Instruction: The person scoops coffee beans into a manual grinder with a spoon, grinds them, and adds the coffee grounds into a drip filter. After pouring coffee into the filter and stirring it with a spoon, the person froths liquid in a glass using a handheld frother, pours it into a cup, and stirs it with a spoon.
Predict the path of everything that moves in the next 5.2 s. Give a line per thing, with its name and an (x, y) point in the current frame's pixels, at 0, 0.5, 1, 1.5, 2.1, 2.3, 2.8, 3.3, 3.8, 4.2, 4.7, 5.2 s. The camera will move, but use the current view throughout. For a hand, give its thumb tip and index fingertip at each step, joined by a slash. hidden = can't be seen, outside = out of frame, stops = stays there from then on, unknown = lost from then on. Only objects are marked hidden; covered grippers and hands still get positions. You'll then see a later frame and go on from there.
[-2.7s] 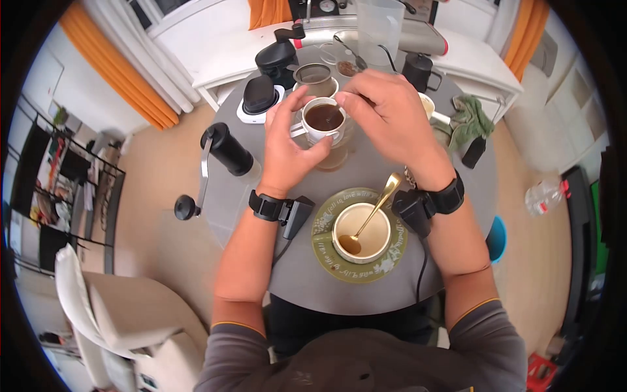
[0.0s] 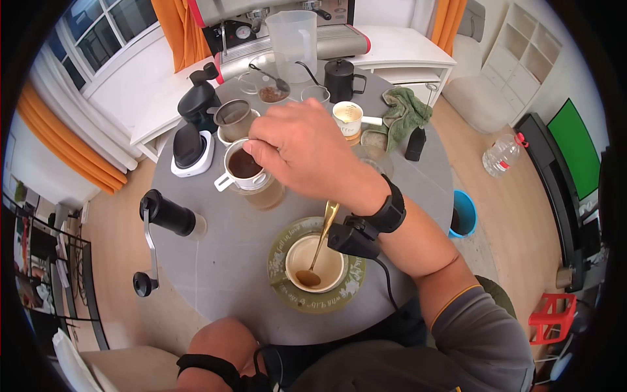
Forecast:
right hand: (254, 147)/(263, 149) (255, 143)/(268, 145) (254, 139)/(262, 140) (260, 139)/(275, 141) (254, 138)/(272, 140) (257, 132)/(278, 131) (258, 129)/(269, 130) (256, 131)/(269, 133) (257, 128)/(273, 130) (256, 131)/(267, 132) (253, 134)/(264, 133) (258, 134)/(265, 140)

